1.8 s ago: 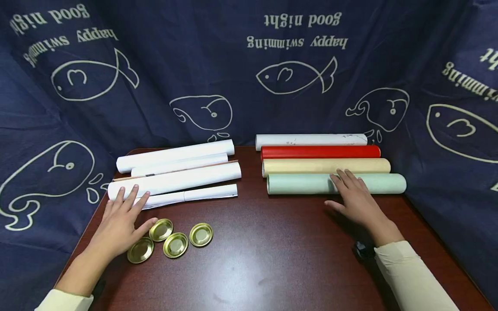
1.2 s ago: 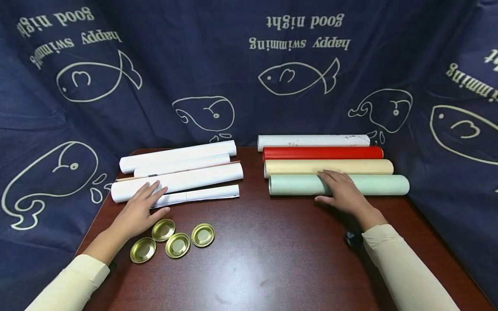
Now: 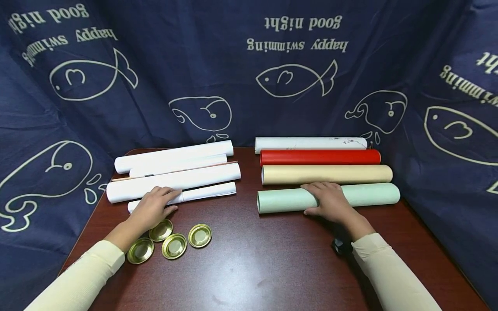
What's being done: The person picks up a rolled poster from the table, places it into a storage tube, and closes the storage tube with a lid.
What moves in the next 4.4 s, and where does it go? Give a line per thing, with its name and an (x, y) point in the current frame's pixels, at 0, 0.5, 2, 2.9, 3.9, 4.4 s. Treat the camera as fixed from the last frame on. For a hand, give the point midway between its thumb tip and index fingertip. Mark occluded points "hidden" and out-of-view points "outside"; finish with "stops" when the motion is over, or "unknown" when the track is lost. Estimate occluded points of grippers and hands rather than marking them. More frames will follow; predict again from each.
mint green storage tube: (328, 197) (329, 200) (323, 201) (315, 204) stops
thin white rolled poster with band: (182, 196) (177, 198) (206, 209) (240, 214) (235, 217) (239, 213)
left hand: (183, 199) (177, 199) (211, 212) (251, 216) (218, 223) (230, 217)
right hand: (308, 199) (309, 204) (308, 205) (301, 208) stops

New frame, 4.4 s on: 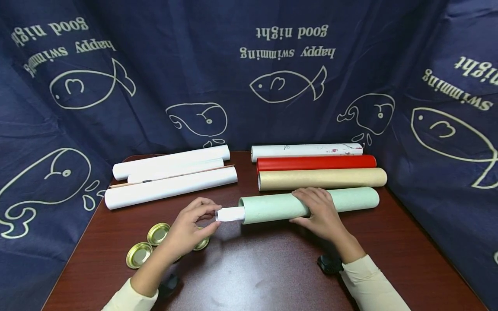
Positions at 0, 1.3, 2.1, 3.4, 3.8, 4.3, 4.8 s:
mint green storage tube: (310, 204) (307, 204) (307, 206) (306, 208) (312, 206) (329, 196) (332, 193)
gold metal lid: (199, 240) (200, 238) (218, 225) (239, 218) (245, 216) (263, 200) (266, 197)
left hand: (226, 218) (217, 237) (229, 223) (246, 217) (240, 217) (208, 209) (179, 188)
right hand: (296, 208) (295, 208) (295, 210) (295, 214) (299, 211) (312, 198) (313, 196)

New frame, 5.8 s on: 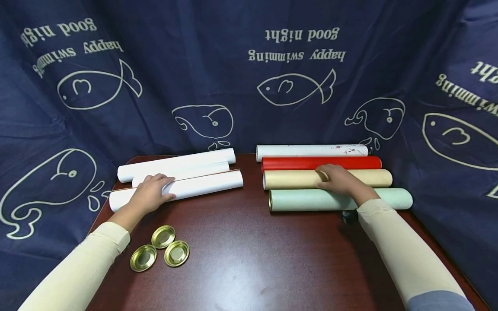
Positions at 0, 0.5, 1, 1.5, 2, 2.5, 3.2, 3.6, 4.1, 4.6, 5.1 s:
cream storage tube: (328, 179) (326, 177) (322, 176) (309, 171) (328, 168) (352, 194) (339, 196) (335, 196) (332, 197) (331, 197) (328, 198)
white rolled poster with orange edge: (176, 189) (175, 191) (175, 192) (174, 191) (172, 193) (174, 202) (175, 204) (175, 205) (182, 204) (192, 204) (199, 205)
left hand: (178, 187) (178, 189) (178, 192) (175, 192) (172, 195) (177, 201) (179, 206) (178, 206) (182, 205) (192, 206) (200, 207)
right hand: (321, 178) (316, 177) (310, 178) (298, 172) (315, 168) (334, 192) (327, 197) (322, 197) (320, 200) (318, 201) (315, 202)

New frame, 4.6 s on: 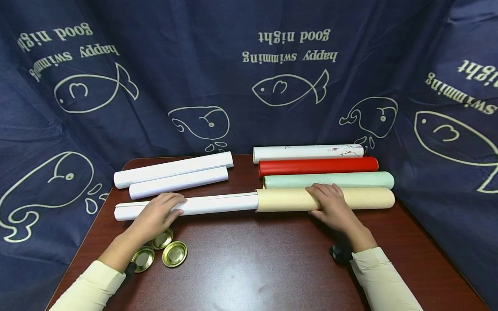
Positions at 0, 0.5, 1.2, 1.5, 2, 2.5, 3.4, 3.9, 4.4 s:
cream storage tube: (325, 199) (322, 200) (320, 202) stops
white rolled poster with orange edge: (188, 206) (194, 207) (210, 209) (222, 209) (227, 209) (227, 208) (235, 206) stops
left hand: (188, 207) (196, 208) (217, 209) (229, 210) (227, 211) (192, 210) (218, 209) (235, 211) (209, 206)
right hand: (313, 202) (310, 203) (308, 205) stops

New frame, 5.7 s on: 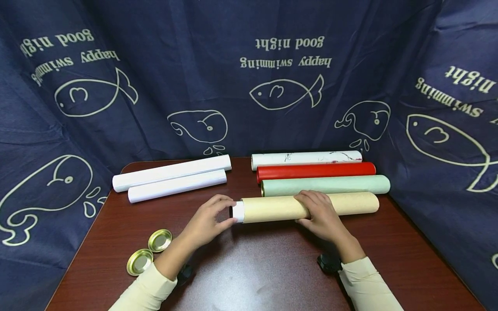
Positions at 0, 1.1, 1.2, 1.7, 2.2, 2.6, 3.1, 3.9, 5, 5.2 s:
gold metal lid: (173, 256) (173, 256) (173, 256) (173, 256) (173, 256) (174, 255) (176, 257) (227, 224) (238, 216) (245, 215)
left hand: (241, 214) (250, 212) (251, 212) (240, 209) (203, 229) (190, 255) (187, 261) (238, 223) (244, 214) (240, 213)

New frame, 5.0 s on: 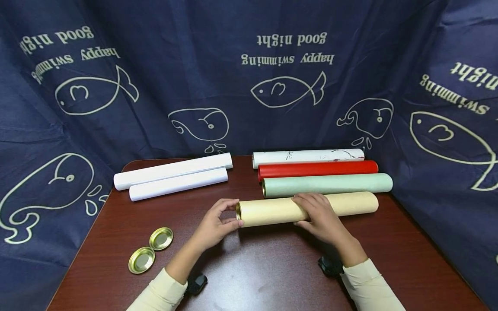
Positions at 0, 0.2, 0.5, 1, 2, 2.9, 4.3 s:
cream storage tube: (308, 208) (315, 207) (328, 201) (333, 194) (330, 190) stops
red storage tube: (318, 169) (318, 169) (318, 169) (318, 169) (318, 169) (312, 157) (282, 161)
short white rolled poster: (179, 184) (179, 184) (179, 184) (179, 184) (179, 183) (179, 189) (176, 198)
gold metal lid: (239, 214) (247, 213) (261, 205) (267, 197) stops
left hand: (245, 213) (241, 212) (221, 208) (208, 207) (188, 187) (180, 188) (179, 199)
right hand: (299, 213) (305, 211) (316, 205) (320, 197) (320, 188) (304, 157) (266, 162)

